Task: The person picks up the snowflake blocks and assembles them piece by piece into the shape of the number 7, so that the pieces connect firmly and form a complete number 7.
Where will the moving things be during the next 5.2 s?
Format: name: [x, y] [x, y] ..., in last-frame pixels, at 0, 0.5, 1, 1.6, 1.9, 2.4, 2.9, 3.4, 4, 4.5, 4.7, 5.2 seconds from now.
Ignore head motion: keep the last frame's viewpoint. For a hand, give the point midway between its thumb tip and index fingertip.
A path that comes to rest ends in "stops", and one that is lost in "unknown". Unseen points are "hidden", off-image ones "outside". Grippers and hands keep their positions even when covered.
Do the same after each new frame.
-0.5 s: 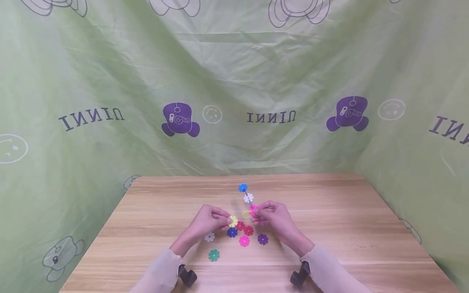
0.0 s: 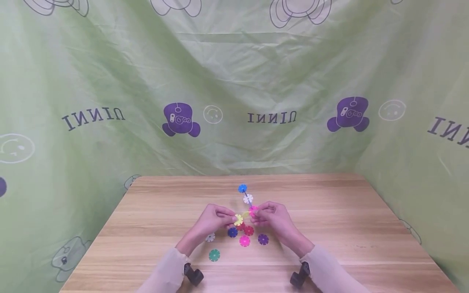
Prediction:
white snowflake block: [210, 238] [210, 238] [210, 238] [210, 238] [210, 238] [210, 238] [210, 238] [211, 237] [211, 236] [211, 235] [215, 231] [222, 225]
left hand: [236, 220] [238, 220] [238, 220] [238, 221] [238, 220] [237, 221] [219, 229] [209, 235] [210, 240] [210, 238] [213, 234] [221, 228]

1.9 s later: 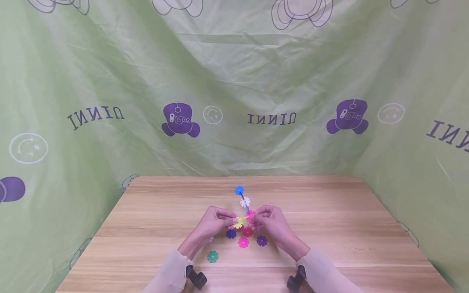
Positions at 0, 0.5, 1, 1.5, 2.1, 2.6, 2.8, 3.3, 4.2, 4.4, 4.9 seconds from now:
white snowflake block: [210, 240] [210, 240] [210, 240] [209, 238] [210, 237] [210, 236] [214, 232] [221, 226] [231, 224] stops
left hand: [237, 221] [236, 222] [217, 230] [208, 236] [209, 241] [209, 239] [212, 234] [220, 229] [230, 228] stops

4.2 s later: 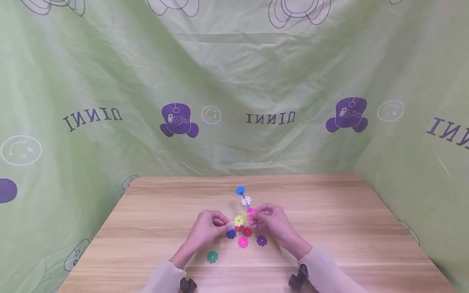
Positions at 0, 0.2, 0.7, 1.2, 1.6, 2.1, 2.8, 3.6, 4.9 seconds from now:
chain of interlocked snowflake blocks: [246, 201] [247, 201] [248, 202] [248, 201] [249, 197] [256, 196] stops
yellow snowflake block: [245, 216] [246, 216] [248, 217] [248, 217] [248, 213] [254, 211] stops
yellow snowflake block: [239, 221] [239, 221] [241, 221] [241, 220] [241, 216] [248, 215] stops
white snowflake block: [231, 225] [231, 225] [234, 223] [234, 222] [234, 218] [241, 219] stops
right hand: [254, 215] [254, 216] [256, 216] [256, 216] [257, 213] [263, 210] stops

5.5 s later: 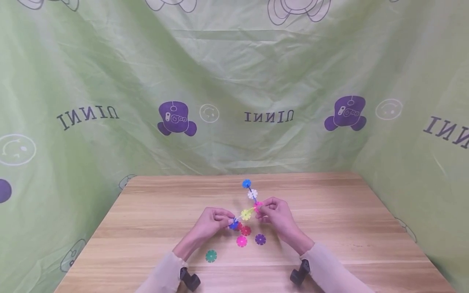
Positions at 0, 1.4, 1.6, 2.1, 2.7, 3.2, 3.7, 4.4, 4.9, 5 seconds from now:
chain of interlocked snowflake blocks: [253, 195] [265, 184] [268, 183] [267, 183] stops
yellow snowflake block: [252, 210] [269, 197] stops
yellow snowflake block: [246, 214] [264, 202] stops
white snowflake block: [239, 220] [257, 207] stops
dark blue snowflake block: [234, 224] [252, 212] stops
red snowflake block: [240, 227] [240, 227] [239, 225] [239, 226] [238, 225] [242, 218] [246, 217] stops
left hand: [233, 222] [239, 219] [239, 227] [239, 230] [238, 230] [240, 222] [244, 222] stops

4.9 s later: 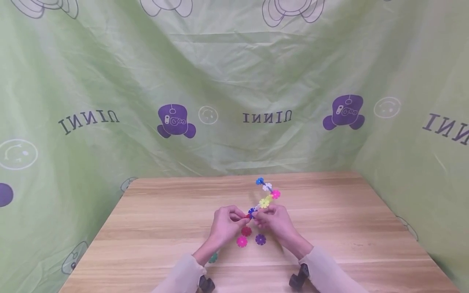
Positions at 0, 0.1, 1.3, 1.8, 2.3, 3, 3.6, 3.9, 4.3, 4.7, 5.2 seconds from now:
chain of interlocked snowflake blocks: [267, 187] [265, 187] [268, 186] [266, 185] [266, 187] [266, 187] [265, 185] [263, 185] [260, 185] [259, 185] [254, 183]
yellow snowflake block: [270, 198] [269, 198] [272, 196] [271, 195] [270, 196] [270, 196] [270, 195] [267, 195] [266, 195] [265, 195] [262, 191]
green snowflake block: [213, 258] [213, 258] [213, 258] [212, 254] [212, 252] [223, 237] [236, 227] [241, 226] [242, 226] [243, 226] [246, 221]
left hand: [247, 222] [247, 222] [217, 254] [212, 258] [212, 257] [222, 236] [235, 225] [239, 225] [241, 224] [242, 224] [246, 218]

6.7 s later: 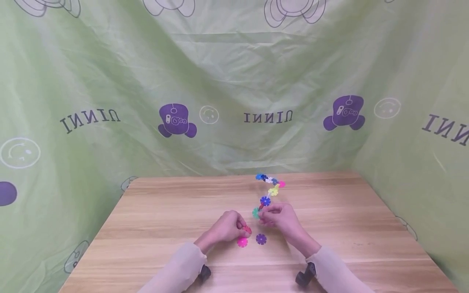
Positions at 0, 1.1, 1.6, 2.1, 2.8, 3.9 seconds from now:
red snowflake block: [247, 231] [247, 217] [249, 217] [248, 218] [250, 218] [252, 216]
left hand: [248, 235] [248, 222] [250, 222] [249, 223] [243, 233] [244, 244]

